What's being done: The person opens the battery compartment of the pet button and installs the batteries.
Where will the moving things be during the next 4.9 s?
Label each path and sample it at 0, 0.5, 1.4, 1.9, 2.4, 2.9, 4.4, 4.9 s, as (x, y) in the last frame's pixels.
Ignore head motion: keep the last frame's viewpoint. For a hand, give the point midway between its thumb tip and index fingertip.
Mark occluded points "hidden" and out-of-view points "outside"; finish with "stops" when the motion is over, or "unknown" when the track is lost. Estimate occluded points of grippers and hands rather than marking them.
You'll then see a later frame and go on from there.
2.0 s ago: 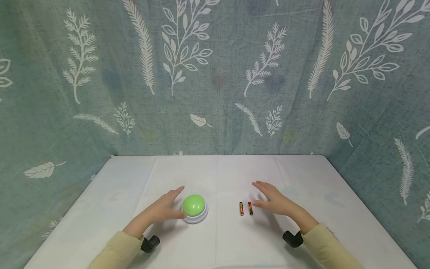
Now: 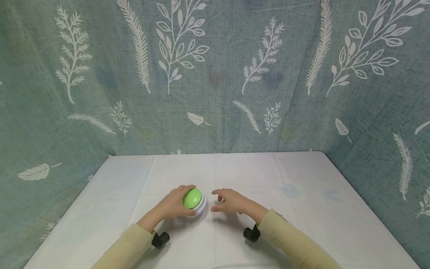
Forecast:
green and white pet button: (194, 202) (197, 192) (200, 189) (203, 190) (208, 191) (212, 192) stops
left hand: (189, 199) (189, 189) (193, 187) (195, 190) (197, 193) (199, 192) (201, 189) (201, 188)
right hand: (203, 201) (202, 200) (199, 195) (203, 194) (209, 191) (213, 190) (215, 189) (213, 185)

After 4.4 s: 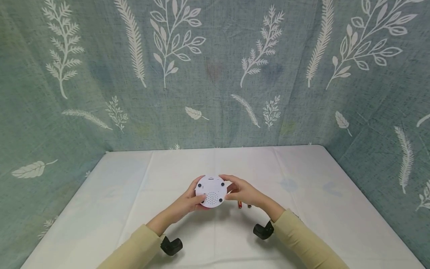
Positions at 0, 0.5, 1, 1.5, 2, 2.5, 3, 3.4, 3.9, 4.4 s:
right hand: (213, 186) (212, 181) (207, 180) (208, 178) (209, 174) (210, 175) (211, 176) (211, 177) (209, 176) (206, 180)

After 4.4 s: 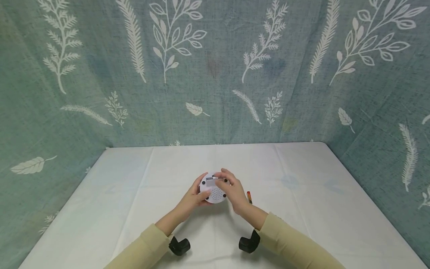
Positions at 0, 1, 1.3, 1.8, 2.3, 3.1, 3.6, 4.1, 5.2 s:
white battery cover: (213, 182) (233, 176) (249, 173) (259, 190) (263, 197) (263, 197) (263, 197) hidden hidden
right hand: (207, 178) (228, 175) (244, 173) (253, 188) (258, 196) (260, 191) (249, 191) (238, 193) (236, 193)

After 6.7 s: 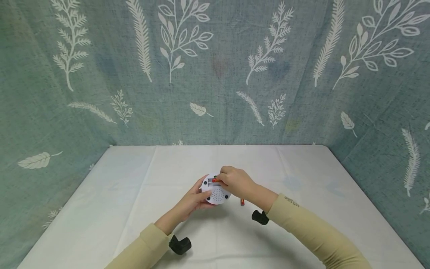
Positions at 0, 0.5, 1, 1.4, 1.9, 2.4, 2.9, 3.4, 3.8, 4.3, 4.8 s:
right hand: (209, 181) (209, 182) (211, 182) (212, 182) (215, 179) (213, 179) (213, 179) (214, 179) (214, 179) (223, 174) (230, 185)

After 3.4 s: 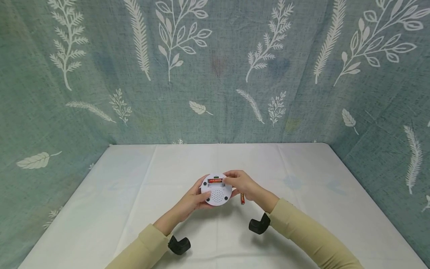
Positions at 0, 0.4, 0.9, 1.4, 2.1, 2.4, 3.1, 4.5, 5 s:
red and black battery: (243, 198) (243, 198) (243, 198) (243, 198) (242, 195) (241, 196) (239, 184) (218, 188) (216, 186)
right hand: (214, 178) (214, 178) (223, 173) (230, 184) (231, 197) (232, 198) (229, 183) (208, 186) (207, 188)

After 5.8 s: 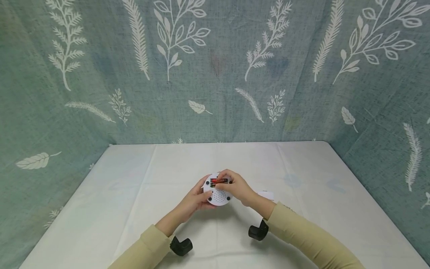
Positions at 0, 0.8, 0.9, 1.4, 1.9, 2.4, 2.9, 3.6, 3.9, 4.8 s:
green and white pet button: (218, 190) (218, 191) (218, 190) (217, 190) (216, 191) (215, 192) (216, 191) (216, 190) (213, 189) (209, 191)
red and black battery: (219, 180) (219, 182) (219, 181) (217, 181) (216, 182) (215, 183) (217, 182) (216, 180) (213, 179) (209, 181)
right hand: (208, 181) (209, 180) (209, 180) (208, 180) (207, 181) (206, 181) (207, 180) (217, 174) (234, 172) (258, 191)

